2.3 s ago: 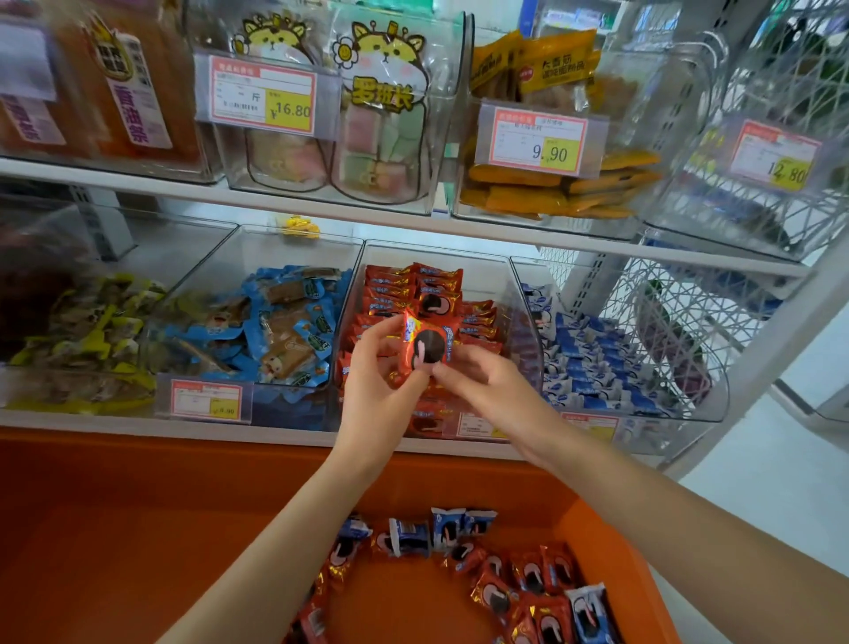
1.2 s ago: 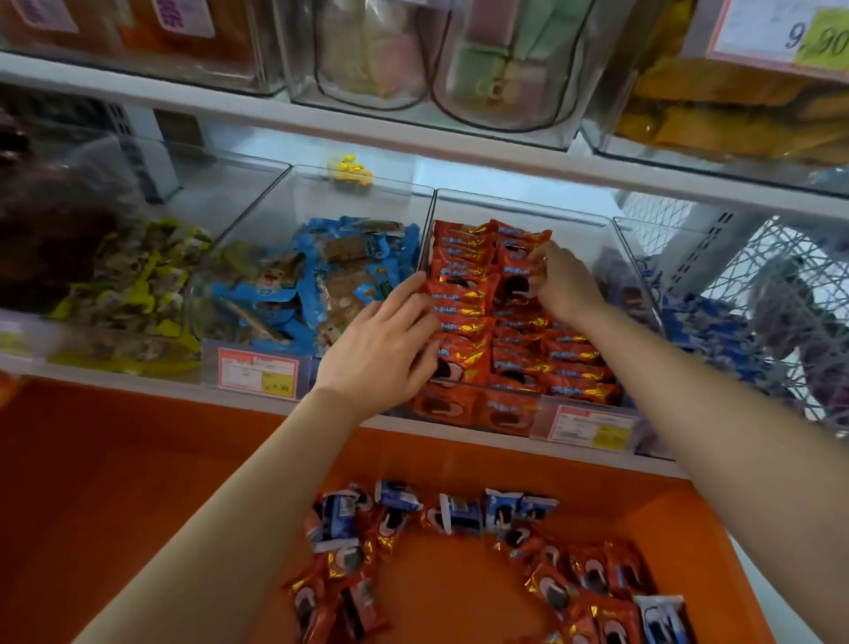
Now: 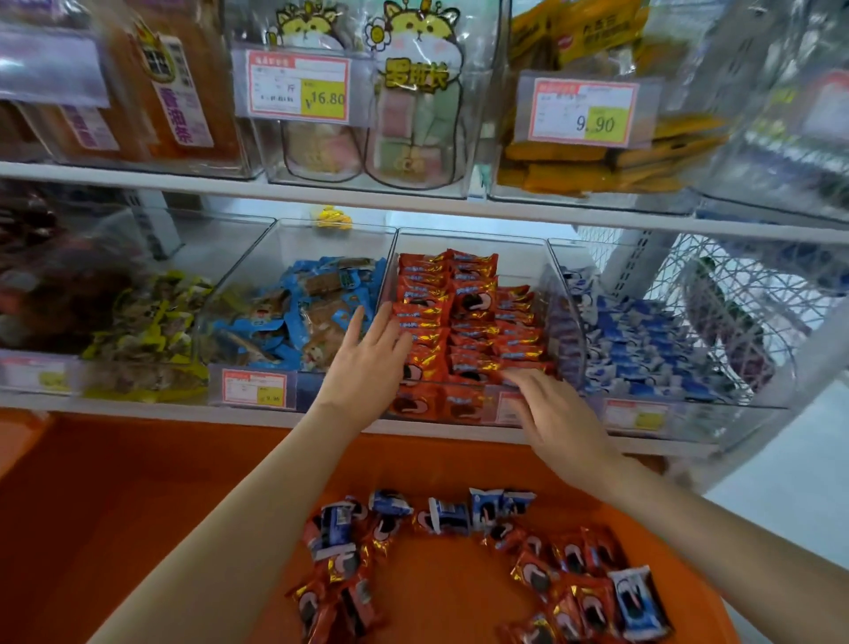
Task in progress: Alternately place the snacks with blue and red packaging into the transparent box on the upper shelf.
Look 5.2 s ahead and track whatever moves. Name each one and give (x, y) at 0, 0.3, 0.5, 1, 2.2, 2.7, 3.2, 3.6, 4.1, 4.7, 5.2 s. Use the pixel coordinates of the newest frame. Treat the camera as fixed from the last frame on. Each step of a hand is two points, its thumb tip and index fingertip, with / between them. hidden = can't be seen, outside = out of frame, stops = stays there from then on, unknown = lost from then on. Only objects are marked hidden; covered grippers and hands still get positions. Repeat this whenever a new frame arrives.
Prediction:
red Oreo snack packet: hidden hidden hidden hidden (546, 641) (531, 601) (558, 593) (578, 571) (533, 399) (495, 307) (478, 297)
red Oreo snack packet: hidden hidden hidden hidden outside (444, 588) (487, 578) (499, 533) (456, 344) (434, 324) (436, 326)
left hand: (386, 373)/(396, 341) (426, 439)/(447, 413) (448, 491)/(458, 476) (446, 618)/(446, 577) outside (448, 586)/(435, 565) (495, 591)/(481, 560) (499, 542)/(493, 508) (464, 352)/(453, 322) (437, 328)/(426, 311) (436, 330)/(425, 309)
right hand: (508, 397)/(499, 365) (551, 443)/(535, 397) (561, 506)/(541, 468) (558, 589)/(553, 540) outside/(537, 619) (516, 603)/(529, 585) (543, 602)/(556, 574) (563, 573)/(560, 544) (522, 410)/(533, 388) (492, 308)/(503, 296) (474, 302)/(486, 287)

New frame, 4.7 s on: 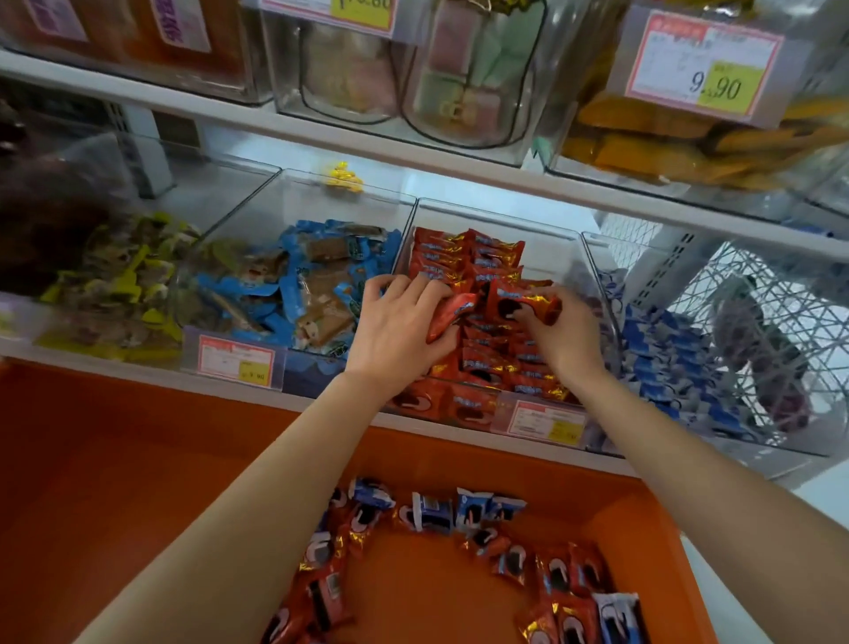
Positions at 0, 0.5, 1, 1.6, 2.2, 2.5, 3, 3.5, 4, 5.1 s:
red Oreo snack packet: (520, 301) (500, 287) (496, 289) (497, 290) (497, 291) hidden hidden hidden hidden hidden
red Oreo snack packet: (452, 313) (454, 315) (452, 314) (505, 319) (543, 311) (502, 310) (490, 307) stops
left hand: (455, 319)/(444, 297) (454, 321)/(444, 295) (458, 320)/(447, 293) (508, 333)/(497, 311) (473, 352)/(456, 323) (466, 355)/(451, 334) (466, 355)/(452, 336) (475, 358)/(456, 329) (442, 404)/(474, 358) outside
right hand: (517, 302)/(530, 290) (495, 292)/(509, 277) (505, 305)/(501, 292) (509, 345)/(524, 300) (545, 320)/(548, 301) (511, 310)/(518, 288) (489, 309)/(508, 287) (495, 313)/(502, 280) (538, 436)/(529, 394) outside

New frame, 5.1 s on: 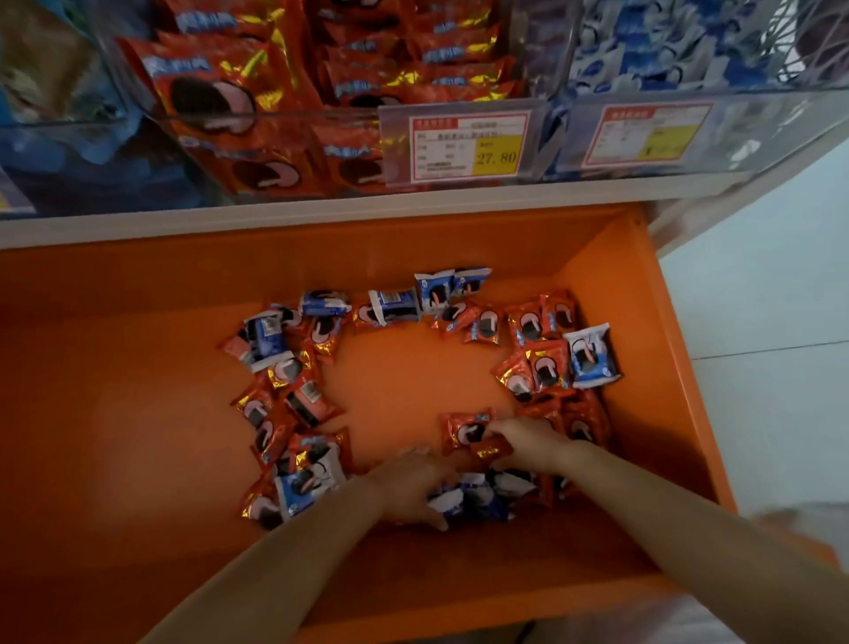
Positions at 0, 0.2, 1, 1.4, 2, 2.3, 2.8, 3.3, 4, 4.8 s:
red Oreo snack packet: (492, 447) (495, 450) (491, 371) (508, 374) (466, 60) outside (364, 1) (360, 13) stops
blue Oreo snack packet: (447, 502) (444, 498) (424, 371) (450, 389) (240, 157) (154, 113) (89, 38) (188, 117) (588, 141) outside
left hand: (447, 523)/(454, 479) (437, 500)/(444, 479) (414, 388)/(413, 364) (460, 398)/(432, 357) (264, 195)/(193, 115) (179, 154)/(98, 76) (126, 93)/outside (207, 176)/(146, 65) (565, 150)/(540, 74) (605, 40)/outside
right hand: (492, 461)/(480, 435) (493, 462)/(486, 445) (487, 369)/(504, 342) (499, 390)/(504, 354) (457, 65)/(501, 4) outside outside outside/(314, 65) (632, 155)/(620, 103) outside

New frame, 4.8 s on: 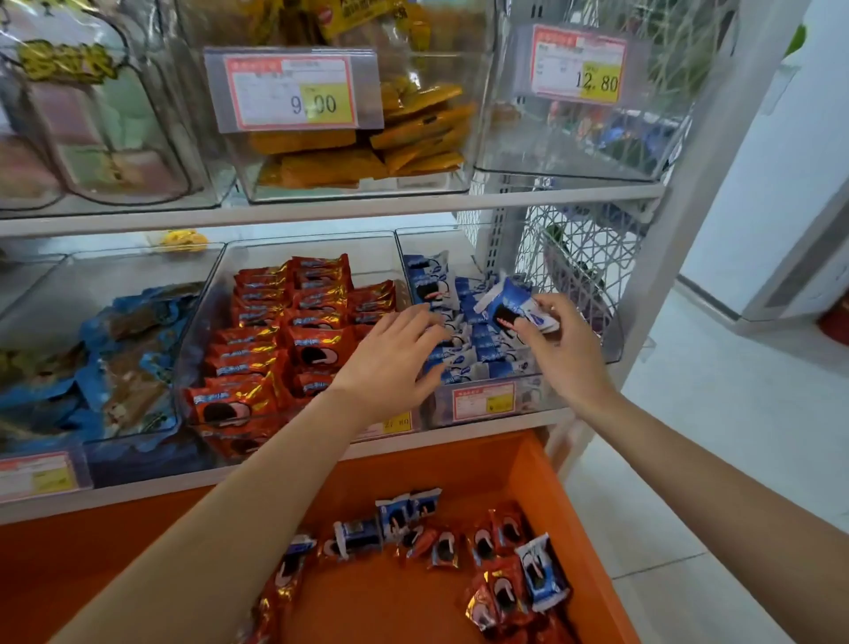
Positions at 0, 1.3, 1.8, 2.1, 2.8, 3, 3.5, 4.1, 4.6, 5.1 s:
blue Oreo snack packet: (515, 308) (439, 293) (440, 301) stops
blue Oreo snack packet: (424, 503) (424, 503) (424, 503) (424, 503) (424, 503) (424, 503) (420, 503) (422, 506) (429, 519) (436, 535)
blue Oreo snack packet: (358, 536) (358, 536) (358, 536) (358, 536) (358, 536) (358, 536) (360, 532) (364, 539) (367, 541) (392, 554)
left hand: (443, 363)/(443, 336) (436, 363)/(430, 351) (437, 363)/(431, 354) (434, 375)/(433, 361) (363, 561)/(371, 520) (346, 553)/(346, 515) (366, 546)/(351, 528) (368, 546)/(351, 531) (375, 550)/(365, 530) (393, 562)/(382, 535)
right hand: (518, 316)/(524, 294) (443, 298)/(442, 276) (445, 303)/(439, 280) (476, 386)/(480, 350) (461, 539)/(449, 500) (439, 525)/(448, 487) (419, 524)/(438, 494) (424, 508)/(437, 507) (422, 521)/(435, 515) (433, 541)/(432, 523)

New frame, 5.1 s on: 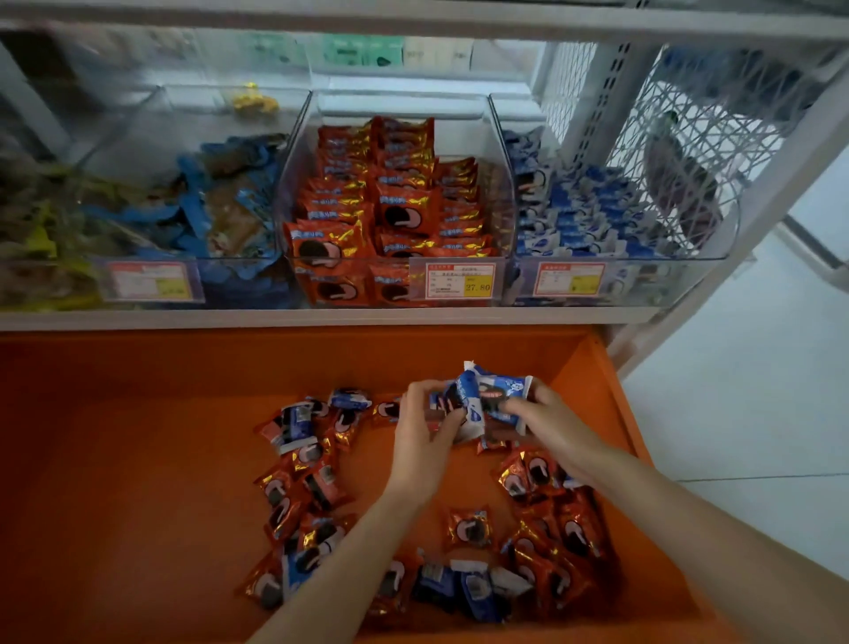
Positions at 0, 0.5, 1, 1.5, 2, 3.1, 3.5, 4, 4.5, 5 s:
blue Oreo snack packet: (501, 394) (513, 352) (501, 311) (565, 175) (537, 183) (560, 137) (560, 137) (560, 137) hidden hidden
blue Oreo snack packet: (460, 402) (459, 392) (391, 332) (444, 212) (457, 208) (508, 195) (570, 198) (594, 197) (539, 197) (532, 200)
left hand: (459, 410)/(453, 385) (465, 394)/(448, 375) (400, 333)/(381, 327) (446, 216)/(426, 197) (463, 214)/(446, 196) (513, 196)/(491, 176) (566, 197)/(552, 172) (529, 233)/(530, 212) stops
right hand: (495, 401)/(495, 389) (513, 360)/(506, 357) (512, 304)/(502, 299) (555, 192)/(577, 172) (537, 198)/(550, 186) (552, 186)/(534, 172) (571, 209)/(568, 203) (588, 202)/(603, 217) (528, 205)/(552, 200) (543, 201)/(543, 189)

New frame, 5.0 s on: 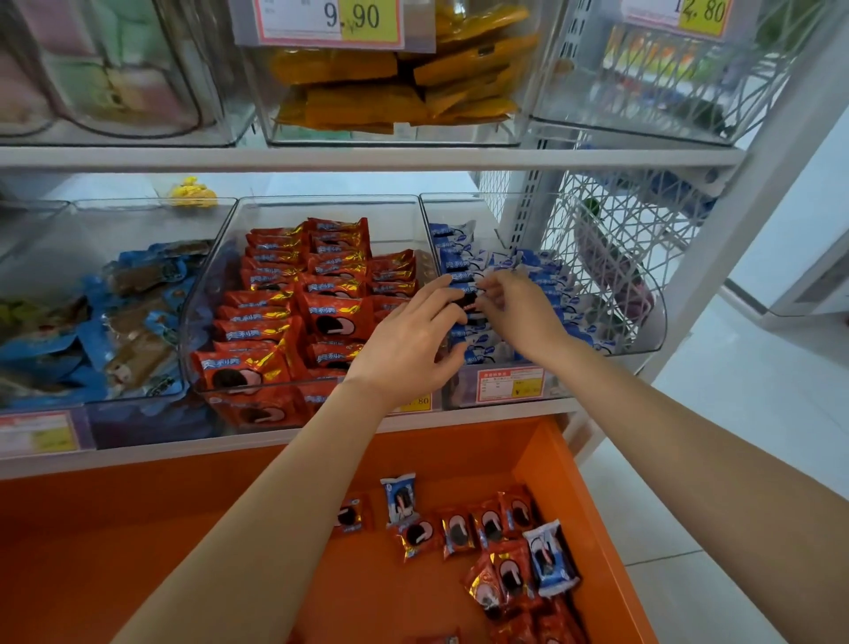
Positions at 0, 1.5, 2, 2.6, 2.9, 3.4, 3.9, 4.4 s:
red Oreo snack packet: (418, 534) (418, 534) (430, 562) (436, 575) (435, 554) (441, 536) (360, 471) (282, 410)
red Oreo snack packet: (512, 574) (512, 574) (506, 580) (503, 569) (493, 539) (502, 555) (464, 517) (368, 332)
left hand: (465, 342)/(461, 321) (416, 560)/(416, 502) (437, 566)/(429, 533) (441, 580)/(429, 564) (440, 556)/(431, 537) (455, 549)/(431, 519) (365, 465)/(347, 440) (283, 409)/(266, 382)
right hand: (478, 297)/(478, 284) (510, 587)/(487, 528) (505, 589)/(499, 544) (500, 576)/(498, 550) (482, 549)/(494, 527) (484, 563)/(491, 525) (459, 526)/(457, 479) (362, 339)/(373, 313)

